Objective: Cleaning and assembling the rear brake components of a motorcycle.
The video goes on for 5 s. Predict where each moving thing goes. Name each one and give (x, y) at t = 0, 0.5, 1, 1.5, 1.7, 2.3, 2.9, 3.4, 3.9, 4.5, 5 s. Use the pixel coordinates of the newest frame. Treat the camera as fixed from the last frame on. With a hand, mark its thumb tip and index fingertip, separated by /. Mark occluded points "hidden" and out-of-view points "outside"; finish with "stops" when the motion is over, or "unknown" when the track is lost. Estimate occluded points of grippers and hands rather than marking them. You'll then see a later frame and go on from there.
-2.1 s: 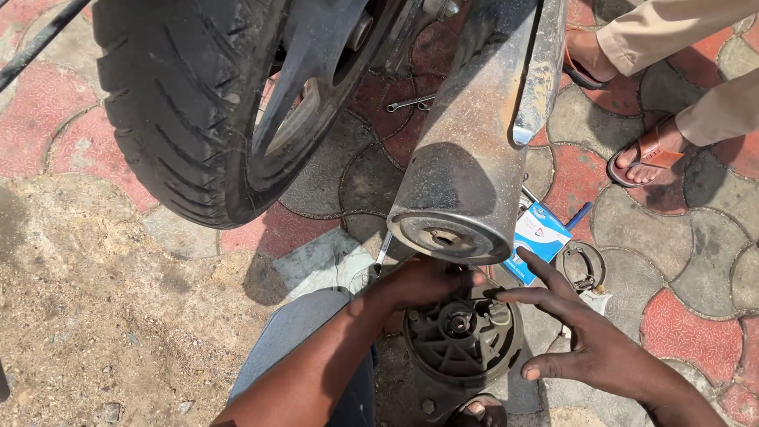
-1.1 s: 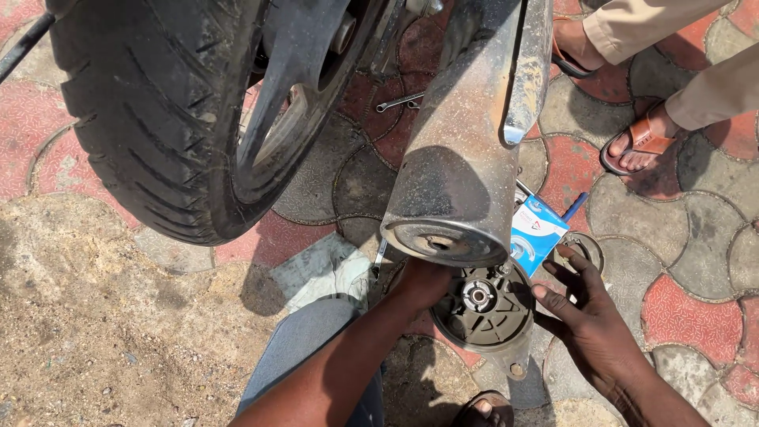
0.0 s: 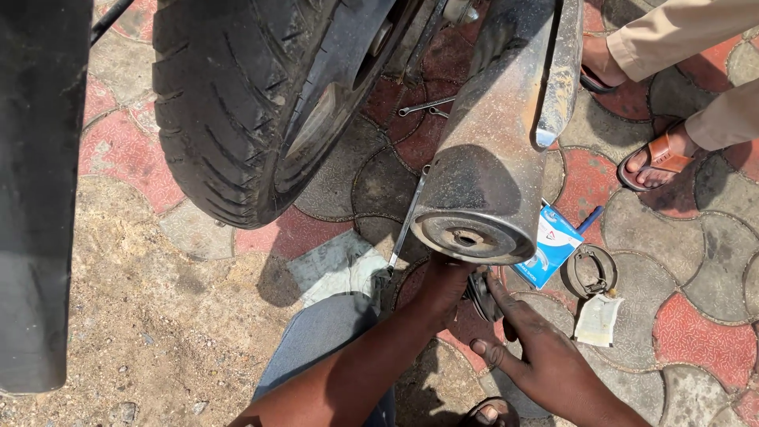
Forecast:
round metal brake backing plate: (483, 294) (496, 288) (492, 285) (495, 278) (488, 277) (482, 272) (478, 284) (470, 284) (458, 290) (412, 278) (404, 288)
left hand: (481, 252)/(476, 240) (461, 251)/(468, 248) (460, 259)/(460, 250) (464, 252)/(478, 242) (462, 251)/(481, 242) (466, 250)/(465, 232) (473, 248)/(467, 231) (466, 256)/(465, 247) (461, 243)/(459, 238) (393, 246)/(385, 240) (387, 273)/(369, 243)
right hand: (482, 342)/(498, 269) (528, 321)/(509, 281) (485, 352)/(510, 269) (510, 304)/(493, 263) (500, 319)/(483, 267) (496, 332)/(497, 288) (487, 349)/(483, 286) (487, 347)/(494, 287) (493, 353)/(481, 287) (515, 176)/(514, 174) (486, 171)/(495, 173)

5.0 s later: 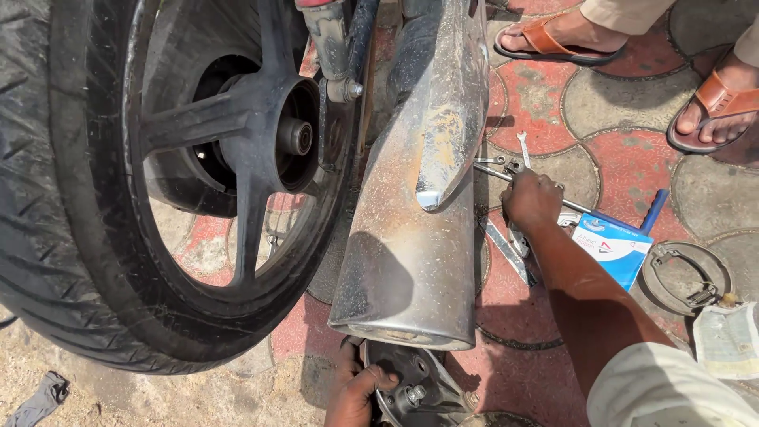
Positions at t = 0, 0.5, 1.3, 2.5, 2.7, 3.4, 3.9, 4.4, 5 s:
round metal brake backing plate: (415, 382) (502, 397) (495, 426) outside outside (474, 421) (429, 397) (470, 413) outside
pale green cleaning rag: (353, 371) (353, 371) (353, 371) (353, 371) (353, 371) (353, 371) (353, 371) (353, 371) (369, 388)
small metal indicator washer: hidden (523, 340) (494, 412) outside outside hidden hidden hidden hidden
left hand: (383, 375)/(372, 333) (459, 355)/(464, 328) (453, 375)/(476, 351) (455, 383)/(483, 356) (464, 379)/(487, 355) (436, 372)/(458, 368) (390, 353)/(397, 334) (453, 393)/(460, 356) (434, 369)/(432, 338)
right hand: (505, 194)/(517, 191) (546, 345)/(534, 322) (505, 426)/(508, 404) outside/(466, 417) outside/(479, 423) (479, 344)/(490, 326) (495, 218)/(506, 206) (518, 227)/(522, 224) (526, 253)/(530, 238)

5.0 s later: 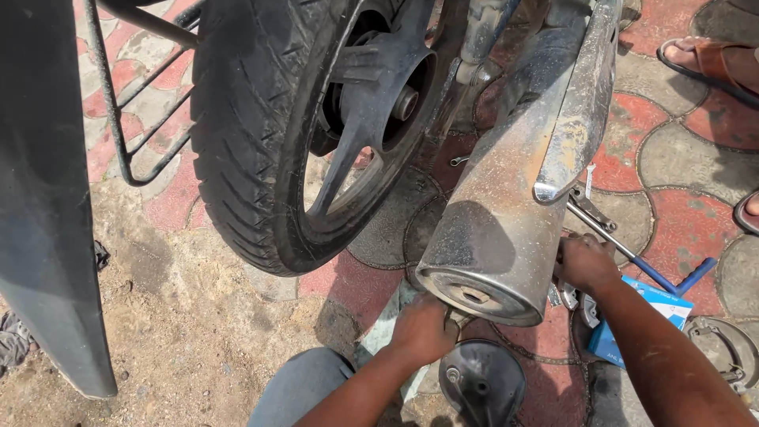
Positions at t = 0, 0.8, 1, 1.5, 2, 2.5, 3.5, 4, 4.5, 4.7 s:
pale green cleaning rag: (394, 329) (515, 368) (531, 397) (505, 374) (488, 377) (500, 384) (449, 339) (531, 378) (534, 379) (527, 368)
small metal indicator washer: hidden (578, 360) (549, 344) (525, 350) (513, 339) (523, 340) (545, 341) (561, 336) (577, 331) (584, 330)
left hand: (456, 330)/(459, 307) (497, 325)/(508, 323) (519, 343)/(533, 349) (514, 349)/(507, 343) (483, 323)/(484, 328) (526, 354)/(534, 345) (529, 316)/(528, 303) (551, 337)/(549, 331) (549, 340)/(560, 344) (525, 326)/(538, 323)
right hand: (553, 268)/(560, 256) (587, 358)/(585, 360) (568, 352)/(566, 349) (531, 349)/(521, 362) (524, 351)/(518, 363) (546, 352)/(552, 362) (562, 353)/(554, 367) (559, 344)/(555, 372) (561, 347)/(574, 378) (597, 334)/(601, 363)

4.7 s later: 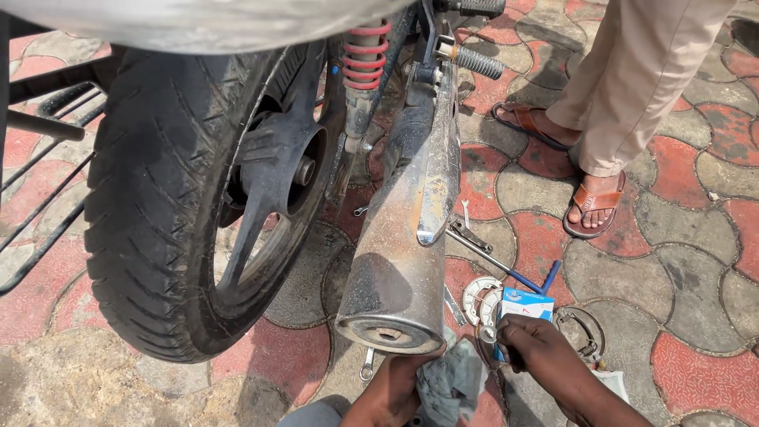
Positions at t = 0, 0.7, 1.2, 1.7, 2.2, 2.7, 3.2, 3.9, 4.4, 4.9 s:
pale green cleaning rag: (451, 382) (440, 401) (444, 405) (462, 387) (471, 358) (511, 332) (483, 353) (462, 412) (358, 386) (280, 367)
small metal indicator washer: (487, 334) (482, 321) hidden hidden hidden (468, 362) (460, 361) (456, 326) (453, 300) (480, 280)
left hand: (442, 345)/(453, 339) (432, 343)/(435, 338) (449, 353)/(460, 353) (442, 349)/(446, 355) (449, 358)/(464, 365) (465, 363)/(472, 378) (453, 362)/(462, 376) (428, 335)/(444, 349) (403, 353)/(400, 345) (358, 390)/(351, 346)
right hand: (498, 335)/(506, 359) (485, 338)/(492, 354) (480, 373)/(469, 353) (460, 366)/(459, 345) (468, 368)/(459, 336) (515, 326)/(526, 309) (482, 338)/(487, 324) (463, 354)/(457, 322) (458, 316)/(449, 300) (485, 296)/(479, 274)

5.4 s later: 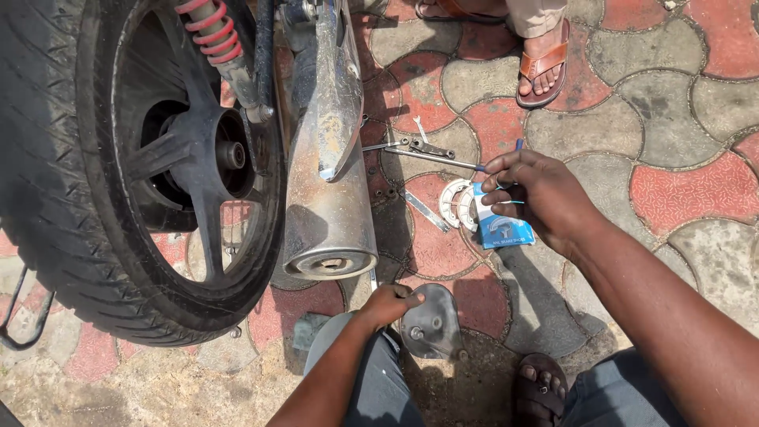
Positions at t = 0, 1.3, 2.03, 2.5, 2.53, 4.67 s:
round metal brake backing plate: (429, 321) (444, 260) (461, 300) (444, 305) (441, 304) hidden
left hand: (421, 299)/(409, 299) (416, 284)/(439, 278) (436, 267)/(469, 278) (442, 253)/(472, 281) (441, 253)/(469, 286) (419, 319)/(441, 297)
right hand: (495, 180)/(486, 177) (438, 203)/(459, 221) (451, 244)/(452, 259) (464, 235)/(453, 264) (462, 232)/(452, 262) (466, 274)/(467, 270)

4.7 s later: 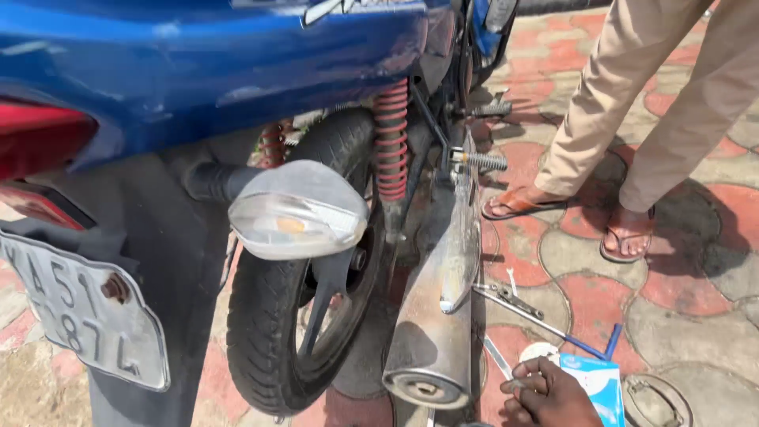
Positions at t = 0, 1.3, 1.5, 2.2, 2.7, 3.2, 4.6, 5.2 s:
round metal brake backing plate: hidden hidden hidden hidden (491, 372) (494, 367) (495, 384) (493, 399)
small metal indicator washer: hidden hidden hidden hidden (533, 384) (488, 405) (486, 404) (501, 410)

